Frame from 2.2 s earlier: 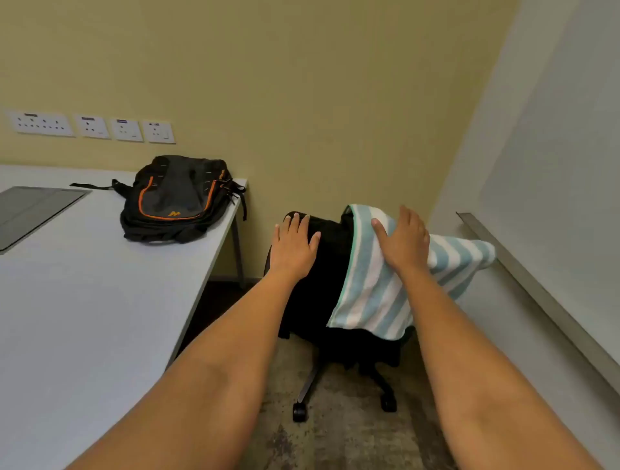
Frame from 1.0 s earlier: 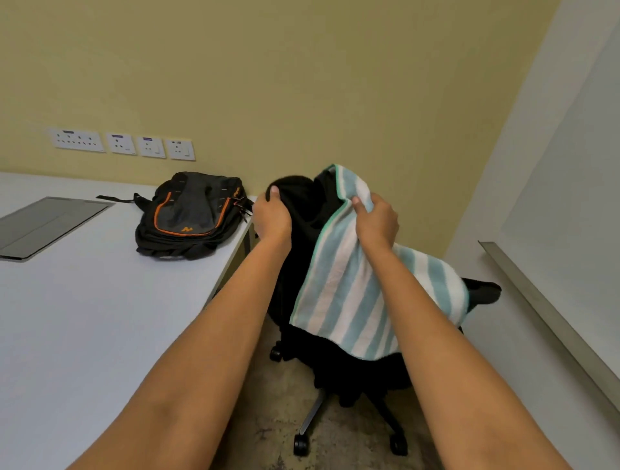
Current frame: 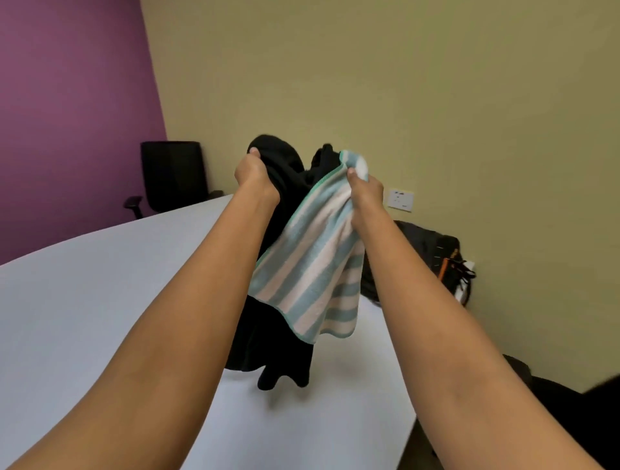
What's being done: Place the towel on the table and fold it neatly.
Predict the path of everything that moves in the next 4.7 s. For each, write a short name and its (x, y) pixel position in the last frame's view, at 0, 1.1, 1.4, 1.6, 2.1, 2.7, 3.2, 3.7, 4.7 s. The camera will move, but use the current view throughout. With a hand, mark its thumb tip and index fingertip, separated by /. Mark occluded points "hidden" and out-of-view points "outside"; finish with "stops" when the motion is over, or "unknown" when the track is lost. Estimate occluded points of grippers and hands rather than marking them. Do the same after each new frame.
teal and white striped towel: (315, 254) (296, 312) (293, 309) (290, 311) (287, 311) (258, 268) (204, 245) (90, 286) (80, 401)
black long-sleeved garment: (276, 242) (256, 338) (253, 337) (253, 330) stops
left hand: (259, 149)/(265, 159) (270, 319)/(256, 316) (265, 309)/(258, 312) (253, 286)/(258, 287) (267, 281)/(265, 283) (230, 214)/(234, 216) (90, 198)/(96, 199) outside (20, 394)/(26, 389)
right hand: (348, 169)/(349, 175) (284, 311)/(281, 307) (278, 301)/(278, 300) (275, 290)/(278, 287) (274, 287)/(264, 275) (265, 234)/(270, 232) (250, 194)/(254, 191) (186, 214)/(183, 209) (134, 352)/(146, 340)

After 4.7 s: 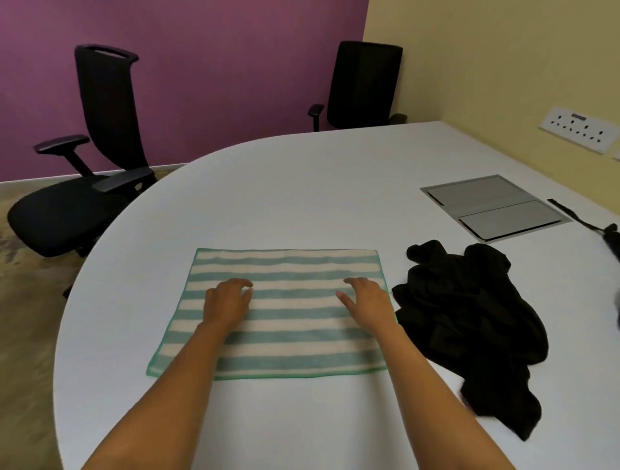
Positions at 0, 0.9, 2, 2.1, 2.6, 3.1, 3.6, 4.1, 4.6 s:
teal and white striped towel: (283, 310) (275, 280) (250, 279) (241, 277) (238, 284) (237, 283) (236, 281) (237, 286) (258, 286)
left hand: (249, 286)/(250, 281) (253, 268)/(246, 253) (237, 280)/(233, 280) (223, 258)/(232, 267) (237, 257)/(232, 240) (237, 253)/(239, 252) (200, 257)/(199, 251) (182, 277)/(179, 291) (208, 273)/(198, 280)
right hand: (338, 290)/(345, 279) (306, 265)/(311, 251) (313, 260)/(319, 245) (265, 257)/(269, 241) (233, 290)/(240, 283) (233, 292)/(238, 286) (198, 308)/(209, 298) (218, 319)/(240, 336) (276, 309)/(299, 305)

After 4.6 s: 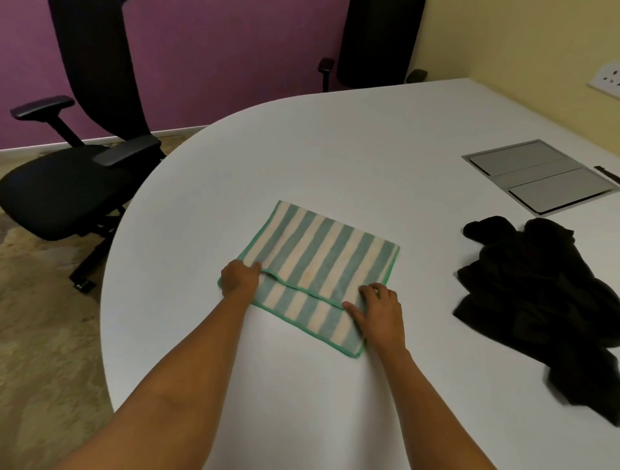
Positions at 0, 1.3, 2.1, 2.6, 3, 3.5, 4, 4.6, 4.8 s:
teal and white striped towel: (312, 273) (308, 279) (306, 265) (304, 267) (287, 263) (268, 264) stops
left hand: (258, 261)/(245, 269) (220, 281)/(219, 261) (289, 257)/(279, 240) (288, 256)/(278, 239) (268, 216)/(275, 223) (246, 224)/(241, 227) (257, 249)/(253, 245) (232, 265)/(229, 245) (262, 250)/(260, 235)
right hand: (344, 300)/(361, 293) (337, 331)/(338, 333) (346, 261)/(351, 249) (361, 257)/(370, 261) (302, 229)/(304, 213) (271, 259)/(276, 240) (279, 265)/(284, 244) (273, 282)/(279, 256) (269, 260)/(273, 250)

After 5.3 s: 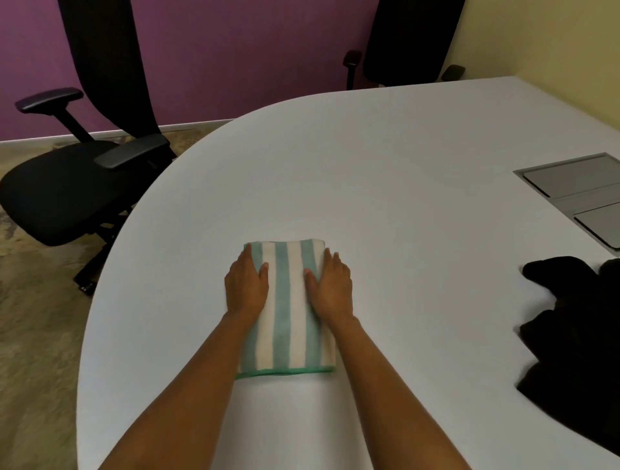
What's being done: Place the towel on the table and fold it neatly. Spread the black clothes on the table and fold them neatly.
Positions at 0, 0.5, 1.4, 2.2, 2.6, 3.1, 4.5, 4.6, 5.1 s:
teal and white striped towel: (287, 305) (291, 290) (297, 328) (304, 314) (329, 299) (350, 276) (382, 262) stops
black long-sleeved garment: (579, 349) (579, 349) (579, 349) (579, 349) (579, 349) (579, 349) (579, 349) (579, 349) (564, 342)
left hand: (264, 262)/(244, 244) (274, 238)/(271, 231) (225, 331)/(256, 325) (306, 303)/(300, 280) (324, 295)/(321, 269) (350, 274)/(342, 249) (417, 293)/(399, 267) (442, 295)/(428, 274) (601, 347)/(562, 331)
right hand: (308, 266)/(329, 248) (322, 247)/(327, 235) (335, 377)/(318, 365) (315, 311)/(319, 307) (337, 296)/(365, 285) (364, 282)/(369, 257) (453, 298)/(456, 272) (505, 302)/(508, 278) outside

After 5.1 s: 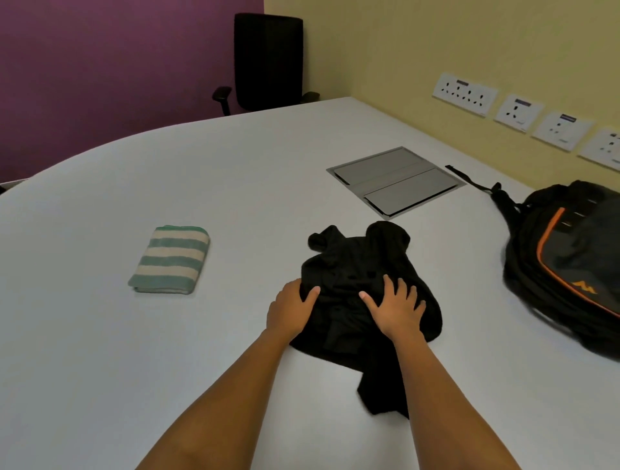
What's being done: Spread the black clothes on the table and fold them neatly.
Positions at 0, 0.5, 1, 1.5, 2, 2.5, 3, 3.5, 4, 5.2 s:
black long-sleeved garment: (363, 296) (353, 304) (345, 304) (310, 306) (318, 317) (314, 320) (312, 315) (320, 306) (313, 302) (315, 337)
left hand: (317, 285)/(308, 281) (291, 264)/(293, 266) (163, 235)/(167, 230) (114, 293)/(122, 285) (238, 336)/(216, 328) (238, 346)/(217, 325) (236, 342)/(214, 322) (327, 365)/(284, 366) (273, 382)/(269, 361) (268, 301)/(263, 299)
right hand: (364, 291)/(389, 275) (389, 271)/(389, 268) (425, 246)/(422, 262) (365, 189)/(364, 191) (297, 350)/(312, 319) (386, 199)/(376, 193) (336, 224)/(327, 207) (402, 327)/(407, 294) (475, 315)/(461, 291) (393, 281)/(397, 277)

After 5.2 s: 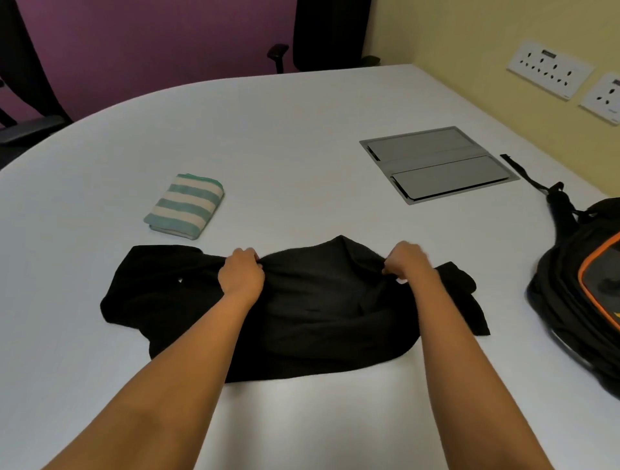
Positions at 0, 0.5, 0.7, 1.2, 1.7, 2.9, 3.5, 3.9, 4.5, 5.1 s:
black long-sleeved garment: (305, 305) (307, 287) (300, 277) (305, 292) (296, 303) (320, 336) (322, 345) (312, 338) (293, 320) (295, 314)
left hand: (257, 259)/(254, 257) (274, 240)/(271, 228) (315, 301)/(312, 285) (290, 333)/(282, 306) (273, 328)/(271, 316) (210, 351)/(181, 341) (217, 356)/(183, 353) (205, 360)/(183, 341) (240, 345)/(228, 325) (263, 325)/(264, 313)
right hand: (389, 266)/(395, 263) (378, 208)/(377, 181) (360, 273)/(363, 255) (368, 318)/(373, 307) (357, 354)/(360, 355) (427, 334)/(459, 330) outside/(318, 418) (365, 393)/(360, 387) (393, 340)/(397, 331) (466, 397)/(468, 369)

